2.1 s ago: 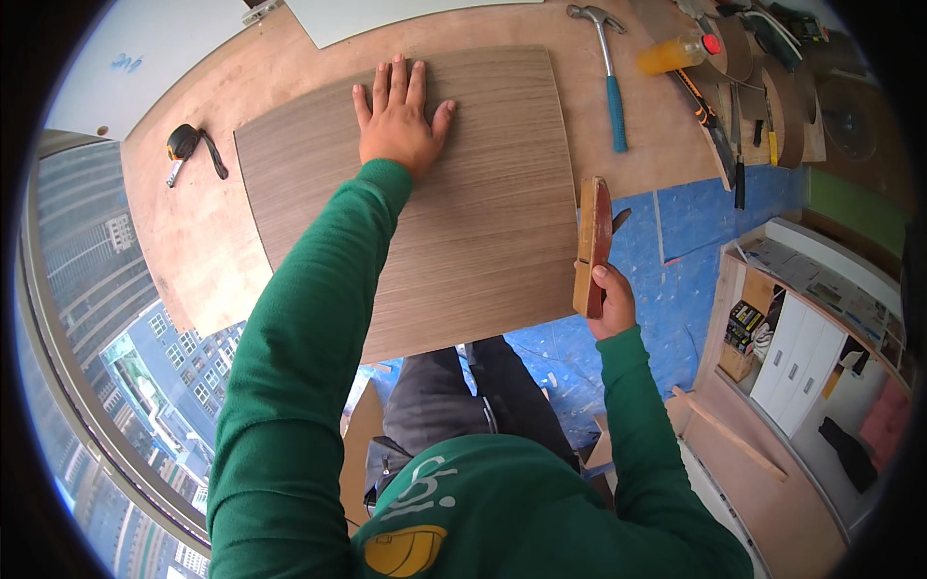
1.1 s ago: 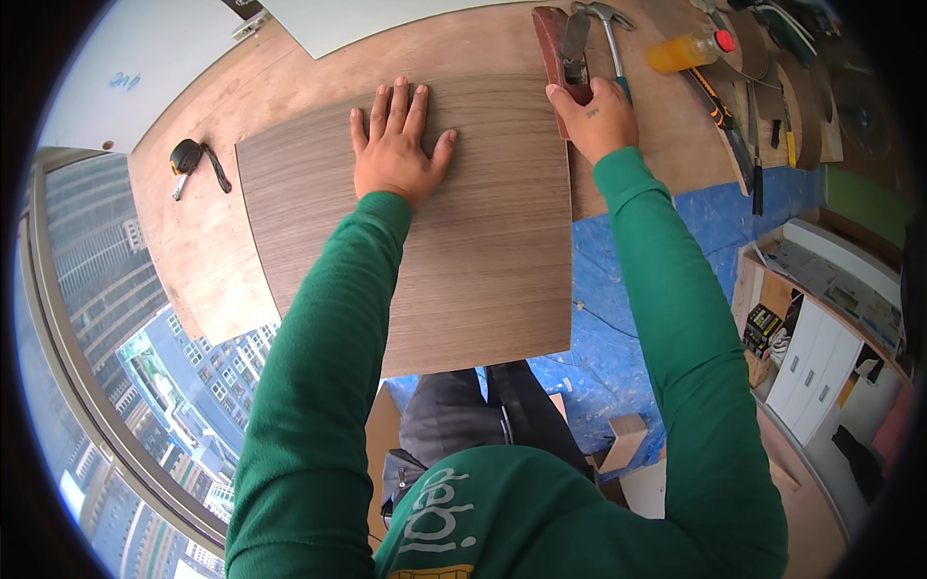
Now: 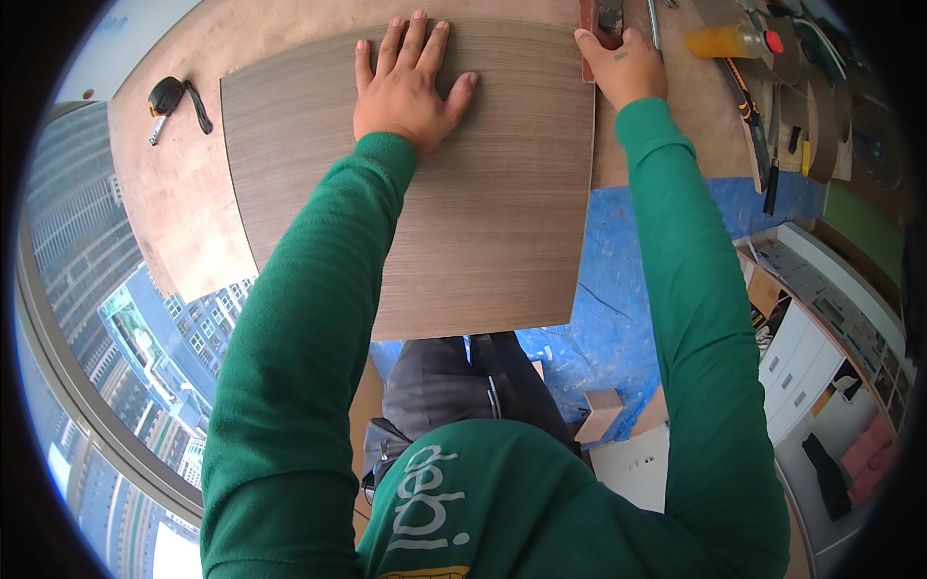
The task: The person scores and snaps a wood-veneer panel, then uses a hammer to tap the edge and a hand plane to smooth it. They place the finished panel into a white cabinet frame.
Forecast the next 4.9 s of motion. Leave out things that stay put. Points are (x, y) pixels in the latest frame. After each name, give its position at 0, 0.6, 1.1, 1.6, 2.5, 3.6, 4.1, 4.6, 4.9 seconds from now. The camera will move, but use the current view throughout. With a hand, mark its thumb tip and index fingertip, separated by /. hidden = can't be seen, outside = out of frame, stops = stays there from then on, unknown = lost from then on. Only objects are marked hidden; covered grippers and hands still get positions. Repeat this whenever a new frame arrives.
wooden hand plane: (598, 22) (601, 74) (595, 161) (578, 279) (630, 67) (600, 35) (601, 118) (583, 272) (604, 330)
right hand: (575, 34)/(613, 49) (577, 99)/(611, 108) (568, 199)/(605, 202) (554, 317)/(586, 315) (619, 68)/(627, 81) (581, 41)/(618, 43) (575, 138)/(612, 137) (560, 300)/(592, 287) (587, 343)/(600, 329)

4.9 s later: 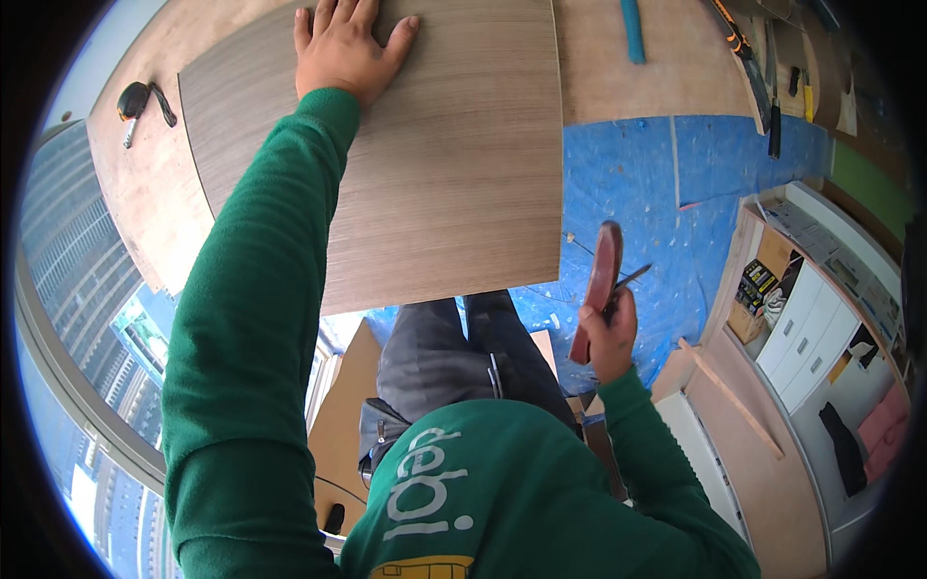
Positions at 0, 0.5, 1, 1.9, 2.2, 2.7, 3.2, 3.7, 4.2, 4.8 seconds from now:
wooden hand plane: (601, 287) outside outside (567, 18) (566, 44) (571, 148) (565, 250) (619, 298) (673, 319) (648, 316)
right hand: (582, 302)/(596, 286) outside outside (537, 32)/(584, 30) (541, 68)/(584, 58) (543, 178)/(587, 152) (541, 282)/(577, 257) (610, 311)/(616, 292) (684, 326)/(667, 308) (659, 319)/(641, 305)

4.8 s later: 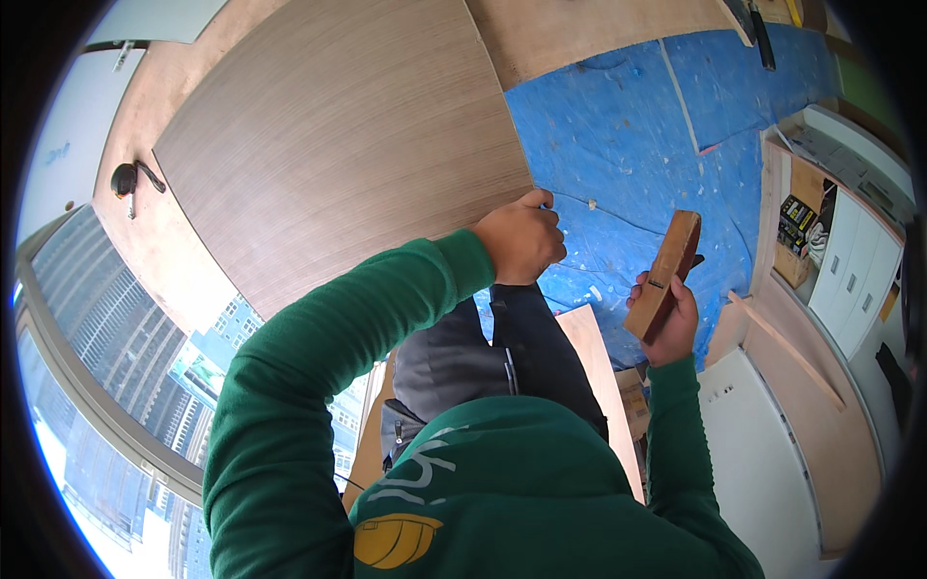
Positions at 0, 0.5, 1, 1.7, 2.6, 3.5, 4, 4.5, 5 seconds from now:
wooden hand plane: (665, 275) (724, 277) (694, 265) (714, 226) outside outside (546, 124) outside outside
left hand: (542, 260)/(544, 259) (514, 151)/(526, 137) (475, 49)/(476, 44) (551, 252)/(587, 240) (336, 30)/(322, 1) stops
right hand: (677, 277)/(655, 264) (736, 276)/(721, 263) (704, 268)/(689, 259) (716, 231)/(703, 227) outside outside (522, 149)/(555, 115) outside outside

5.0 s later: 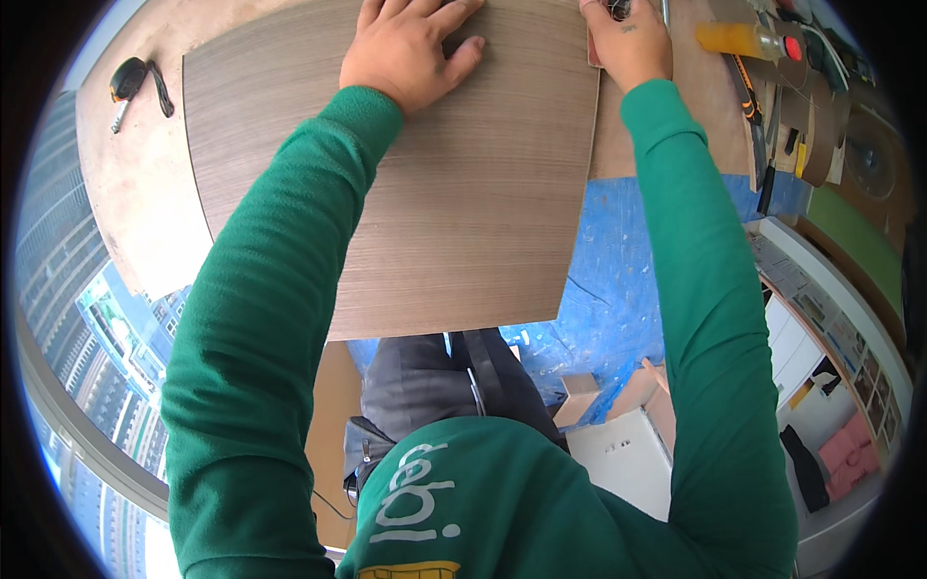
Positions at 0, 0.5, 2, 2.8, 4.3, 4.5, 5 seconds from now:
wooden hand plane: (608, 9) (606, 48) (611, 7) (605, 78) (601, 25) (591, 40) (590, 59)
right hand: (592, 1)/(619, 2) (583, 51)/(612, 55) (594, 1)/(612, 7) (584, 87)/(609, 84) outside outside (588, 15)/(613, 2)

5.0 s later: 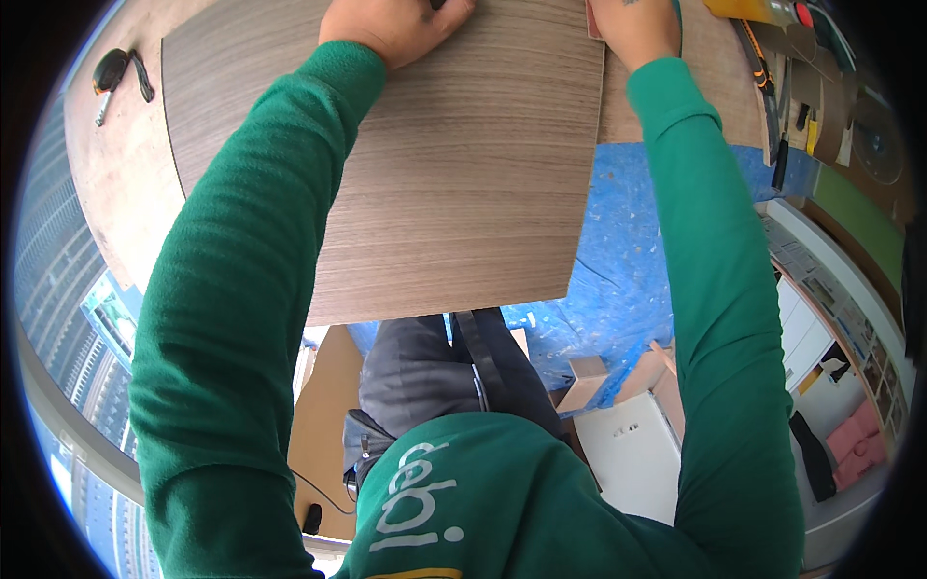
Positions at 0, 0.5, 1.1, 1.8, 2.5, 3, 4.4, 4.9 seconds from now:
wooden hand plane: (594, 17) (611, 35) (610, 115) (584, 280) (605, 100) (597, 107) (612, 308) (568, 302)
right hand: outside (594, 29)/(628, 12) (579, 138)/(630, 112) (559, 308)/(598, 279) (577, 112)/(610, 97) (568, 120)/(605, 100) (605, 319)/(608, 307) (584, 302)/(555, 298)

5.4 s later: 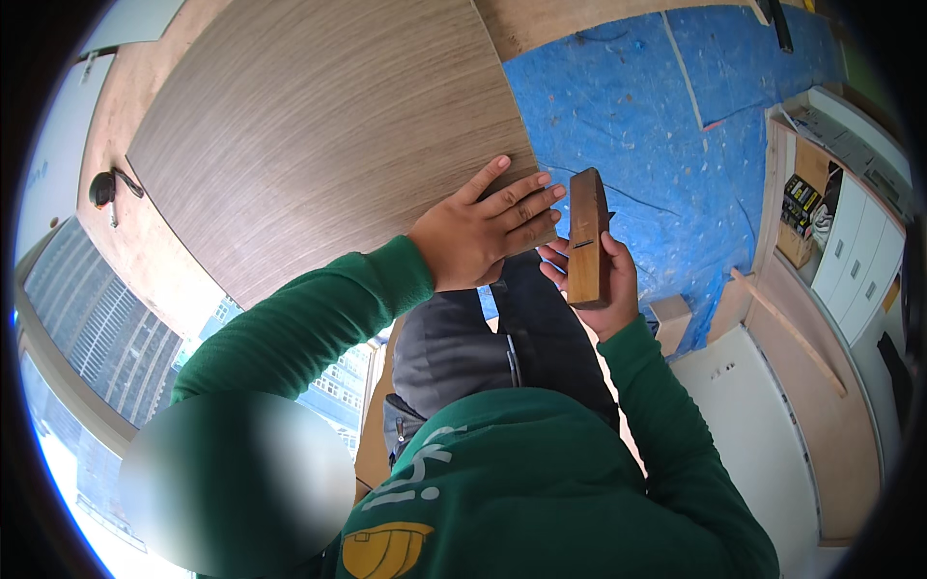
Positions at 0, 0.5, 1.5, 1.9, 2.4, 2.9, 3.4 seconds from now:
wooden hand plane: (587, 237) (573, 135) (551, 166) (604, 237) (515, 91) (559, 167) (604, 215)
left hand: (501, 261)/(560, 214) (464, 251)/(492, 201) (462, 244)/(483, 196) unknown
right hand: (609, 233)/(571, 229) (552, 171)/(578, 134) (526, 209)/(568, 160) (581, 266)/(611, 230) (491, 119)/(521, 75) (536, 211)/(572, 161) (582, 250)/(607, 213)

